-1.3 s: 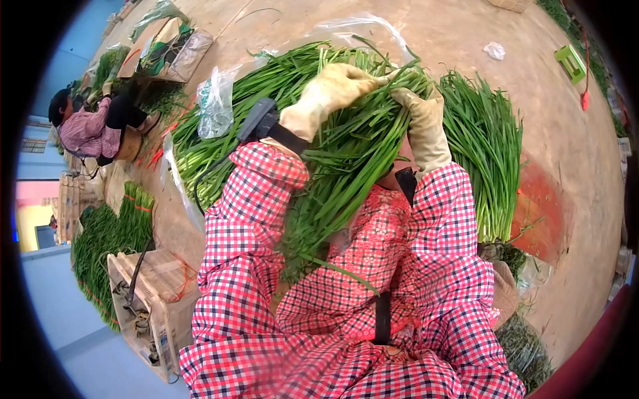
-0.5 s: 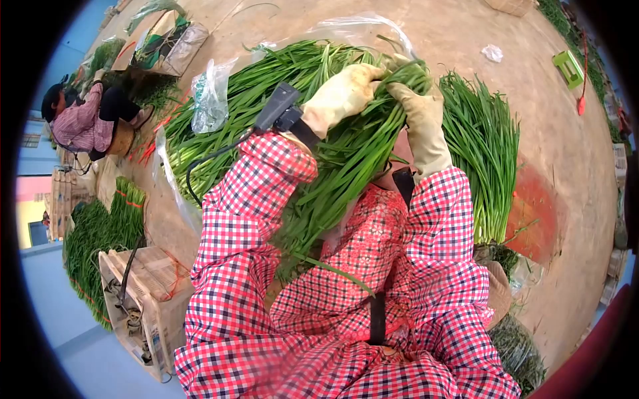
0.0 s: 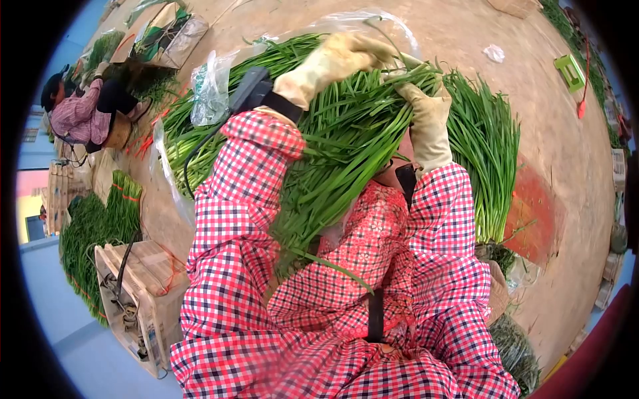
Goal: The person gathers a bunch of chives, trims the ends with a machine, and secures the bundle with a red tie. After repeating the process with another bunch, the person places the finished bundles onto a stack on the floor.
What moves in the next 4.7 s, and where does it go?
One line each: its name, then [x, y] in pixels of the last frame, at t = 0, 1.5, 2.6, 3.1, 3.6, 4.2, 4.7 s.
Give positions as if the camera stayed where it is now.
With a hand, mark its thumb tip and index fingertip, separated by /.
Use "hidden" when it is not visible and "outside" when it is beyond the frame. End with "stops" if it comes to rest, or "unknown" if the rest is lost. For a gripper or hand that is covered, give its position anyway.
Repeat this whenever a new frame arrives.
bunch of green chives: [354, 155] [600, 247] [505, 297] [503, 262] [493, 245] [493, 231] [484, 252]
left hand: [375, 65]/[387, 55] [352, 107]/[350, 100] [496, 287]/[503, 297] [515, 249]/[517, 249] [506, 220]/[513, 222] [494, 223]/[507, 221] [485, 238]/[503, 234]

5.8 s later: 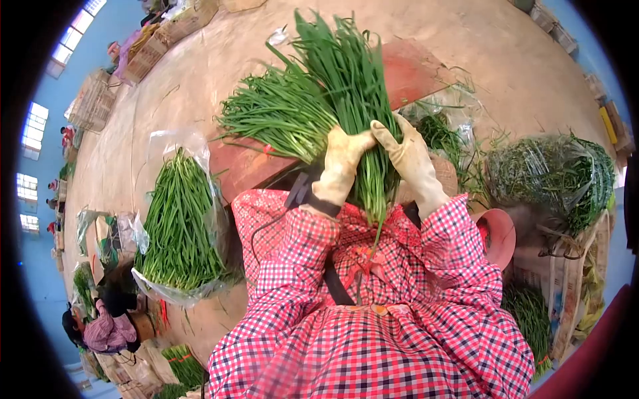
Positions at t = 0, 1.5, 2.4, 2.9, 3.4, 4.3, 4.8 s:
bunch of green chives: [357, 105] [382, 86] [373, 38] [367, 23] [369, 29] [388, 46] [398, 47]
left hand: [375, 131]/[379, 126] [389, 103]/[382, 94] [366, 53]/[370, 44] [368, 29]/[374, 25] [374, 49]/[373, 39] [357, 26]/[354, 14] [398, 19]/[387, 3]
right hand: [371, 128]/[381, 116] [389, 76]/[395, 75] [363, 41]/[366, 24] [355, 27]/[355, 18] [356, 13]/[363, 12] [378, 16]/[369, 8] [412, 6]/outside

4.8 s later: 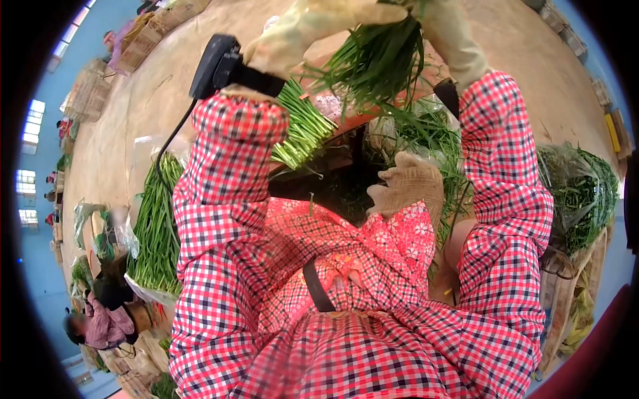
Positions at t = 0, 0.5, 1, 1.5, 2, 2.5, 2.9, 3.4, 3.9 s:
bunch of green chives: [384, 45] [396, 84] [325, 53] [333, 53] [334, 69] [310, 69] [313, 71] [300, 68] [299, 79]
left hand: [382, 13]/outside outside outside outside outside outside/[199, 9] [200, 0]/[214, 3] [178, 13]/[187, 25] [180, 16]/[189, 30]
right hand: outside outside [407, 160]/[418, 125] [438, 145]/[448, 94] [471, 114]/[450, 112] [478, 130]/[478, 111] [482, 92]/[474, 81] [435, 139]/[395, 111] [412, 145]/[383, 105]

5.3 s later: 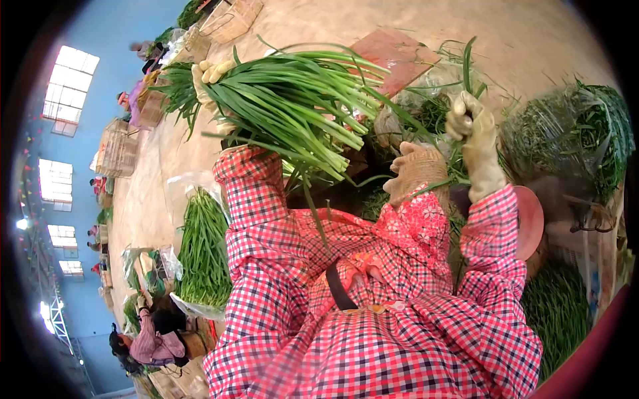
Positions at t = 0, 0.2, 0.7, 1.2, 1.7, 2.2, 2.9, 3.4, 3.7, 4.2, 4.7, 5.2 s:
bunch of green chives: [280, 100] [278, 98] [280, 97] [294, 96] [285, 100] [286, 108] [300, 105] [291, 95] [309, 98] [322, 102] [309, 92] [316, 91]
left hand: [195, 69]/[201, 69] [197, 67]/[204, 65] [207, 59]/[222, 58] [223, 60]/[252, 57] [221, 61]/[247, 61] [230, 56]/[236, 62] [235, 56]/[245, 53] [228, 65]/[237, 67] [239, 62]/[249, 62] [259, 65]/[269, 70] [245, 79]/[256, 75] [253, 78]/[263, 75]
right hand: [460, 93]/[450, 108] [423, 95]/[423, 60] [432, 118]/[423, 97] [428, 88]/[413, 74] [361, 101]/[323, 80] [360, 110]/[334, 94] [407, 110]/[386, 99] [456, 120]/[451, 91] [388, 111]/[385, 99] [426, 112]/[420, 108] [397, 105]/[404, 83] [386, 98]/[390, 75]

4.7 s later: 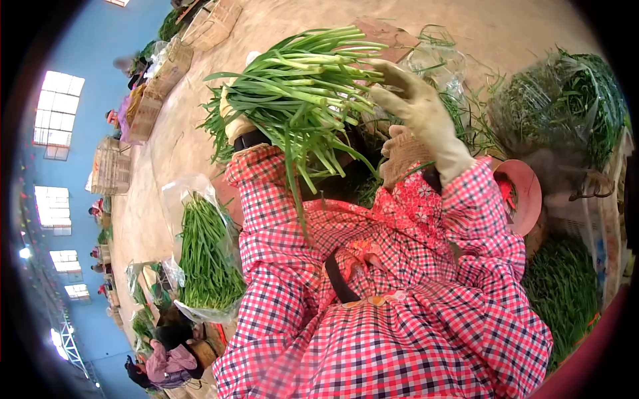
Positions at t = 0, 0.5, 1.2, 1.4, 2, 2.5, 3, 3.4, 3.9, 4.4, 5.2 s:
bunch of green chives: [292, 90] [298, 88] [301, 93] [302, 92] [297, 87] [300, 80] [292, 72] [292, 76] [293, 72] [288, 64] [290, 70]
left hand: [227, 84]/[238, 79] [235, 82]/[244, 78] [241, 85]/[249, 83] [233, 85]/[242, 84] [237, 83]/[244, 83] [244, 80]/[252, 75] [231, 69]/[239, 68] [227, 65]/[237, 64] [224, 59]/[231, 56] [214, 61]/[221, 52] [221, 66]/[226, 61]
right hand: [374, 92]/[381, 70] [362, 86]/[365, 63] [351, 79]/[346, 76] [359, 90]/[347, 82] [462, 87]/[459, 75] [379, 87]/[385, 80] [360, 105]/[320, 84] [358, 122]/[335, 106] [389, 128]/[367, 113] [448, 110]/[442, 87] [381, 79]/[373, 71]

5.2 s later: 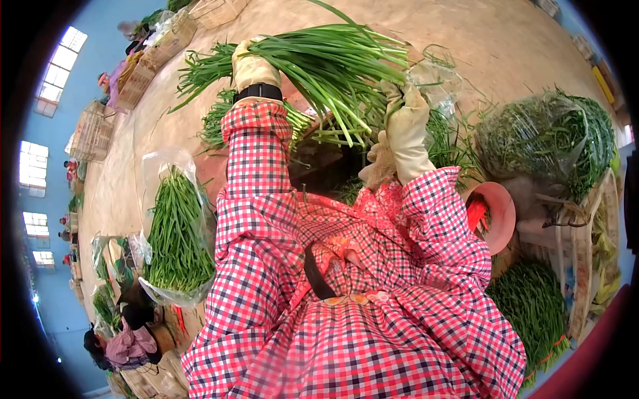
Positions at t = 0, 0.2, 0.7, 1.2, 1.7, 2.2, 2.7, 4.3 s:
bunch of green chives: [310, 62] [307, 59] [306, 59] [294, 53] [290, 53] [300, 50] [300, 51] [294, 71]
left hand: [245, 42]/[252, 38] [240, 41]/[247, 37] [267, 52]/[260, 54] [257, 55]/[249, 57] [254, 52]/[246, 57] [269, 54]/[254, 58] [267, 58]/[256, 60] [234, 45]/[242, 42]
right hand: [398, 88]/[391, 80] [437, 92]/[435, 87] [366, 90]/[372, 94] [385, 111]/[388, 79] [421, 116]/[425, 96] [368, 83]/[375, 67] [378, 103]/[364, 94] [374, 76]/[373, 69]

